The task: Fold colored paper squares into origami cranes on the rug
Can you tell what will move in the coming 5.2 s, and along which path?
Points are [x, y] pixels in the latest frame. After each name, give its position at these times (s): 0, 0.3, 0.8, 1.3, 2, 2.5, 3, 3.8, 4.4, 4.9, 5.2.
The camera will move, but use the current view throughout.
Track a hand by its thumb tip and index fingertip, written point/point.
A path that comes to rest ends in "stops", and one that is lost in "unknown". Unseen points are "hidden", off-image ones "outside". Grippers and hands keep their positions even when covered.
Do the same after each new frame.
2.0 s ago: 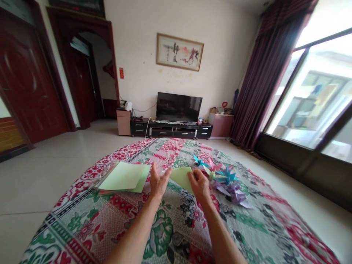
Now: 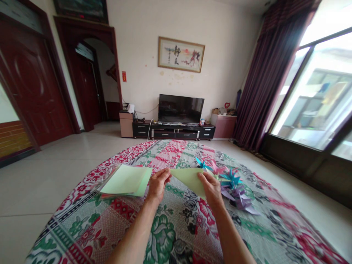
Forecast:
light green origami paper square: [191, 179] [191, 179] [192, 179] [191, 182] [191, 182] [190, 182] [186, 190] [184, 191] stops
left hand: [171, 171]/[169, 170] [171, 172]/[170, 170] [170, 172]/[169, 171] [164, 171]/[167, 175] [174, 176]/[173, 177] [172, 174]/[172, 175] [164, 181]/[166, 184] [163, 184]/[164, 186] [163, 183]/[164, 186] [169, 185]/[171, 187] [173, 187]/[171, 189]
right hand: [200, 174]/[197, 173] [200, 174]/[198, 174] [199, 174]/[197, 174] [198, 176]/[195, 176] [197, 176]/[194, 176] [198, 176]/[195, 176] [193, 183]/[192, 188] [193, 187]/[193, 187] [190, 189]/[191, 187] stops

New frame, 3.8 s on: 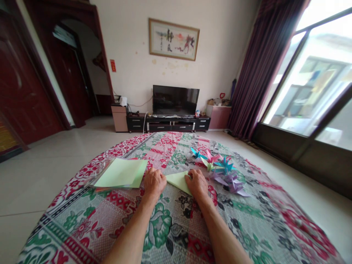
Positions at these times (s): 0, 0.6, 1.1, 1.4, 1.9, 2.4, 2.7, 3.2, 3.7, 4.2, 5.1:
left hand: [159, 174]/[160, 177] [159, 174]/[160, 177] [165, 175]/[167, 177] [168, 177]/[167, 179] [178, 182]/[168, 179] [172, 182]/[166, 178] [167, 180]/[164, 177] [164, 178]/[163, 176] [159, 175]/[162, 175] [156, 174]/[158, 169] [161, 178]/[166, 170]

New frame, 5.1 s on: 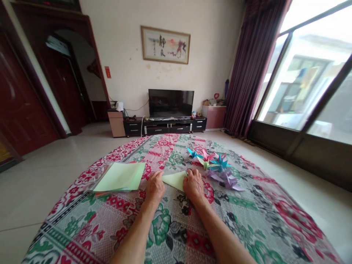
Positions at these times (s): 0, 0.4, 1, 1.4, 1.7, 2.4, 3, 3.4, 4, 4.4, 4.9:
light green origami paper square: [177, 180] [178, 180] [179, 180] [180, 173] [180, 177] [179, 175] [179, 169] [174, 172] stops
left hand: [159, 179]/[164, 171] [174, 183]/[173, 176] [171, 177]/[175, 170] [164, 180]/[171, 176] [164, 180]/[170, 179] [157, 172]/[163, 160] [167, 185]/[178, 175] [171, 184]/[176, 185] [160, 173]/[158, 158] [159, 171]/[162, 157] [159, 174]/[167, 174]
right hand: [187, 176]/[187, 173] [185, 177]/[186, 174] [182, 175]/[180, 175] [188, 168]/[190, 162] [189, 169]/[188, 165] [192, 172]/[197, 163] [191, 172]/[194, 164] [186, 176]/[185, 164] [176, 187]/[171, 185] stops

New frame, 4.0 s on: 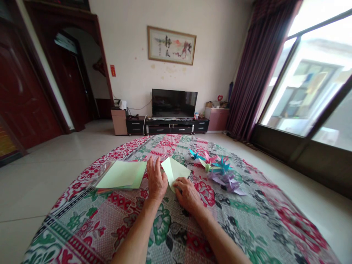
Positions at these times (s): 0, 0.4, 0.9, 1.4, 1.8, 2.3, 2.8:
left hand: [161, 173]/[160, 158] [160, 172]/[164, 158] [160, 174]/[168, 174] [165, 169]/[167, 169] [165, 170]/[167, 168] [167, 169]/[169, 166] [173, 174]/[172, 177]
right hand: [177, 188]/[172, 186] [178, 189]/[171, 186] [180, 188]/[173, 185] [180, 189]/[176, 190] [184, 189]/[179, 189] [182, 192]/[175, 189] [182, 191]/[175, 189]

